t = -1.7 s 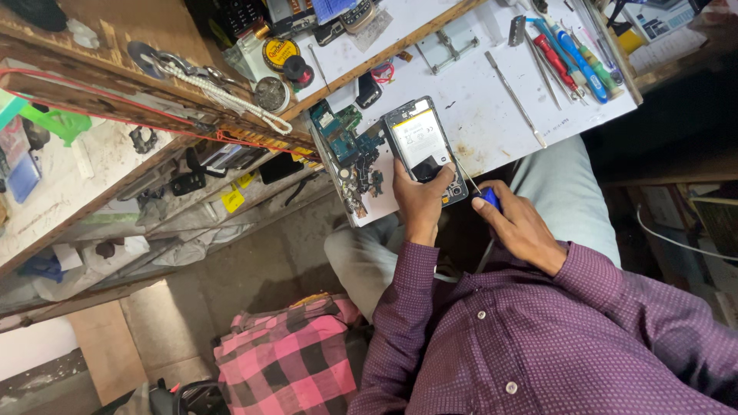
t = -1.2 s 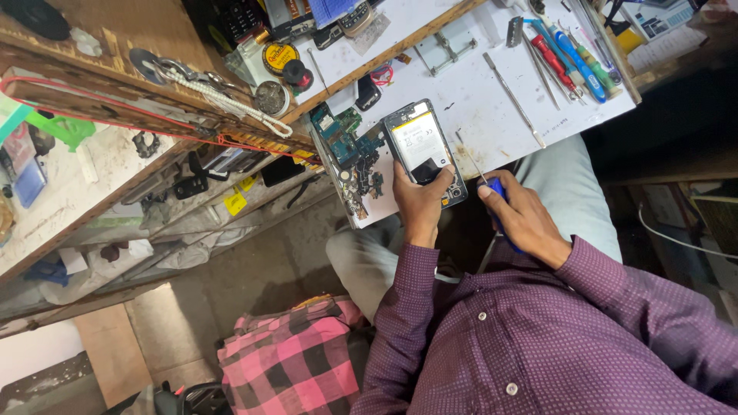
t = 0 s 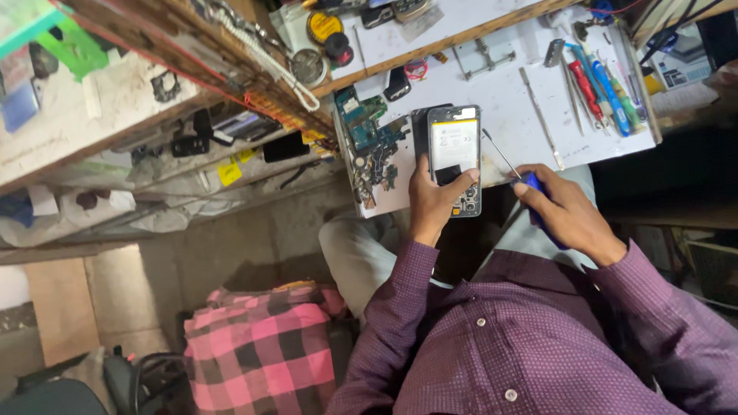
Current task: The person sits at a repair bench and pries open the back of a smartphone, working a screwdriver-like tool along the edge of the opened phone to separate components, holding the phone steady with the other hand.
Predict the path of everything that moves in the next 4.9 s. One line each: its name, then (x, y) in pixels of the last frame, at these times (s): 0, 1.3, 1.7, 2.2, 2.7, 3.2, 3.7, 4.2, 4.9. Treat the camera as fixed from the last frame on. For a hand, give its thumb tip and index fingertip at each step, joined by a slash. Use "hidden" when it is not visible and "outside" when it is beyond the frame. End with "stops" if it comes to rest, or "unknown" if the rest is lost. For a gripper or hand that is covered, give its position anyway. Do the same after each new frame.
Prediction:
opened smartphone with exposed white battery: (454, 160) (457, 162) (445, 159) (445, 161) (441, 161) (438, 163) (440, 165) (446, 168) (449, 168)
screwdriver with thick dark blue handle: (528, 184) (525, 179) (512, 193) (491, 182) (493, 174) (509, 160) (503, 168) (524, 151) (529, 148)
left hand: (475, 172)/(454, 151) (475, 174)/(456, 154) (467, 168)/(444, 155) (465, 169)/(443, 155) (461, 172)/(440, 153) (460, 172)/(438, 153) (460, 174)/(440, 155) (464, 180)/(448, 160) (466, 181)/(450, 159)
right hand: (520, 190)/(518, 177) (513, 178)/(515, 173) (500, 196)/(499, 188) (480, 179)/(482, 173) (481, 174)/(483, 167) (497, 155)/(497, 153) (490, 170)/(491, 164) (509, 162)/(521, 142) (520, 161)/(531, 133)

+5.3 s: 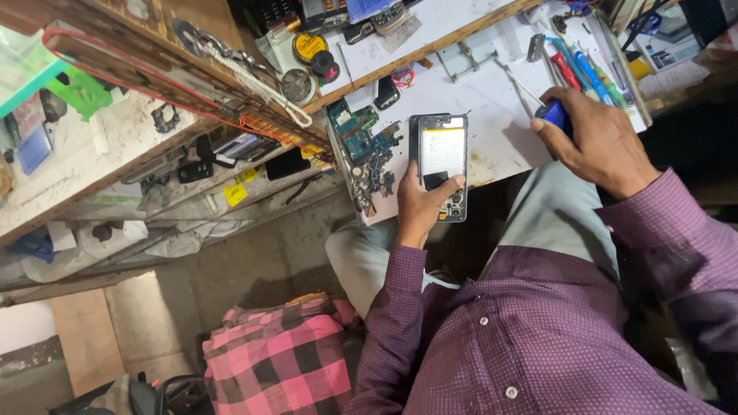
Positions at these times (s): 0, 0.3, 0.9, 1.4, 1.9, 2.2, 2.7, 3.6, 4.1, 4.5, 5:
opened smartphone with exposed white battery: (443, 168) (434, 145) (411, 134) (396, 140) (459, 159) (469, 143) (469, 168) (472, 177) stops
screwdriver with thick dark blue handle: (550, 112) (542, 135) (529, 159) (472, 172) (557, 146) (576, 173) (559, 182) (557, 181) (546, 187) (539, 185) (532, 182)
left hand: (460, 178)/(442, 160) (453, 155)/(434, 137) (421, 141)/(416, 123) (402, 152)/(401, 135) (475, 176)/(458, 144) (484, 158)/(469, 135) (476, 187)/(460, 153) (475, 199)/(463, 151) stops
right hand: (536, 125)/(552, 96) (530, 147)/(537, 125) (520, 162)/(520, 152) (469, 153)/(453, 165) (566, 133)/(543, 134) (578, 166)/(563, 164) (547, 189)/(554, 169) (544, 185)/(555, 167) (532, 193)/(544, 171) (526, 190)/(536, 171) (518, 188)/(532, 167)

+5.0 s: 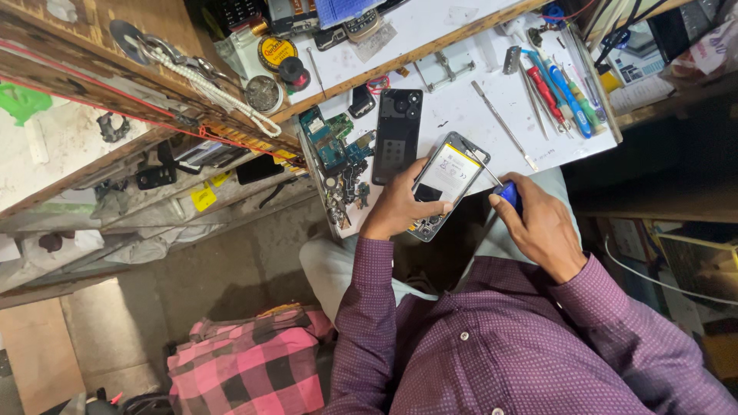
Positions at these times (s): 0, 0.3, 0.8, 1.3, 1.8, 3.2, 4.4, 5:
right hand: (494, 199)/(507, 178) (494, 200)/(505, 180) (493, 199)/(510, 176) (489, 209)/(502, 179) (489, 193)/(508, 169) (484, 193)/(500, 166) (491, 188)/(505, 162) (492, 188)/(507, 161)

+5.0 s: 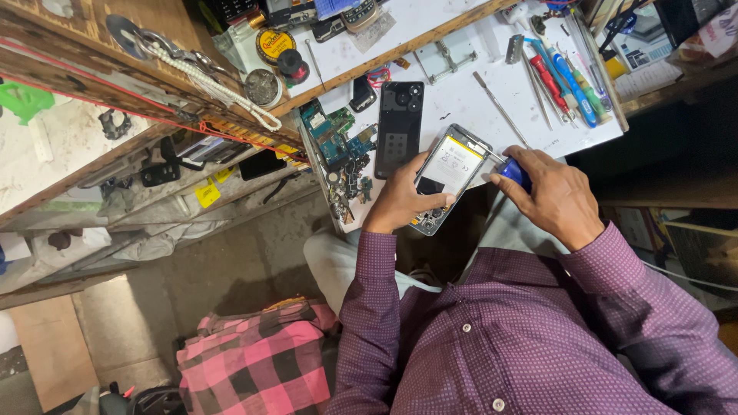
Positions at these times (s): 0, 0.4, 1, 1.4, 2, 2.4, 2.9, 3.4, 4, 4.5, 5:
opened smartphone with exposed white battery: (446, 180) (446, 179) (446, 180) (447, 181) (451, 185) (448, 193) (447, 201) (436, 197) (436, 193) (440, 195) (446, 204)
screwdriver with thick dark blue handle: (510, 171) (514, 172) (523, 179) (521, 175) (537, 162) (537, 185) (539, 188) (540, 191) (531, 194) (527, 189) (556, 172)
left hand: (453, 199)/(441, 151) (453, 199)/(442, 153) (453, 199)/(440, 152) (450, 201)/(445, 155) (449, 207)/(445, 161) (455, 214)/(441, 157) (453, 223)/(439, 170) (448, 215)/(432, 173) (452, 207)/(431, 166) (455, 209)/(435, 172) (458, 220)/(441, 175)
right hand: (495, 179)/(510, 151) (498, 181)/(514, 154) (509, 189)/(522, 161) (506, 186)/(522, 157) (518, 170)/(538, 141) (520, 199)/(533, 164) (522, 203)/(536, 168) (523, 206)/(536, 171) (514, 209)/(526, 177) (513, 204)/(527, 172) (537, 186)/(557, 151)

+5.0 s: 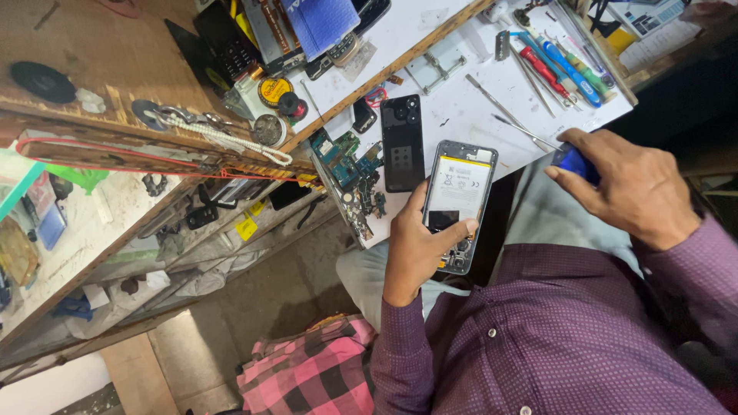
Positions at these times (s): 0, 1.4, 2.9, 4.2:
opened smartphone with exposed white battery: (458, 206) (441, 178) (400, 188) (416, 186)
screwdriver with thick dark blue handle: (570, 158) (519, 188) (528, 226) (518, 218)
left hand: (472, 221)/(449, 179) (458, 186)/(440, 166) (422, 200)/(372, 175) (435, 202)/(387, 174)
right hand: (551, 175)/(567, 136) (482, 208)/(503, 181) (515, 246)/(515, 209) (510, 237)/(508, 201)

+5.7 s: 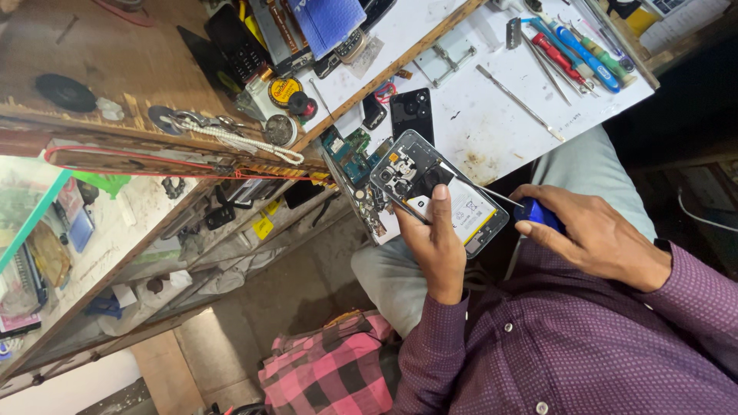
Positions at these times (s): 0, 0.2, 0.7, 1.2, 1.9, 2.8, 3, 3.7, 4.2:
opened smartphone with exposed white battery: (439, 194) (441, 194) (433, 194) (434, 195) (427, 197) (431, 197) (435, 196) (424, 196) (422, 198)
screwdriver with thick dark blue handle: (529, 210) (527, 206) (535, 222) (535, 211) (539, 212) (536, 213) (533, 209) (547, 227) (549, 232)
left hand: (439, 190)/(412, 170) (442, 192)/(412, 171) (431, 192)/(405, 175) (433, 194)/(404, 177) (425, 197)/(397, 178) (430, 195)/(406, 177) (435, 193)/(406, 175) (421, 194)/(396, 178) (418, 197)/(379, 182)
right hand: (522, 230)/(519, 194) (520, 224)/(517, 189) (523, 238)/(520, 205) (522, 223)/(521, 194) (530, 230)/(527, 196) (523, 232)/(523, 195) (527, 229)/(521, 191) (533, 245)/(531, 210) (534, 250)/(535, 220)

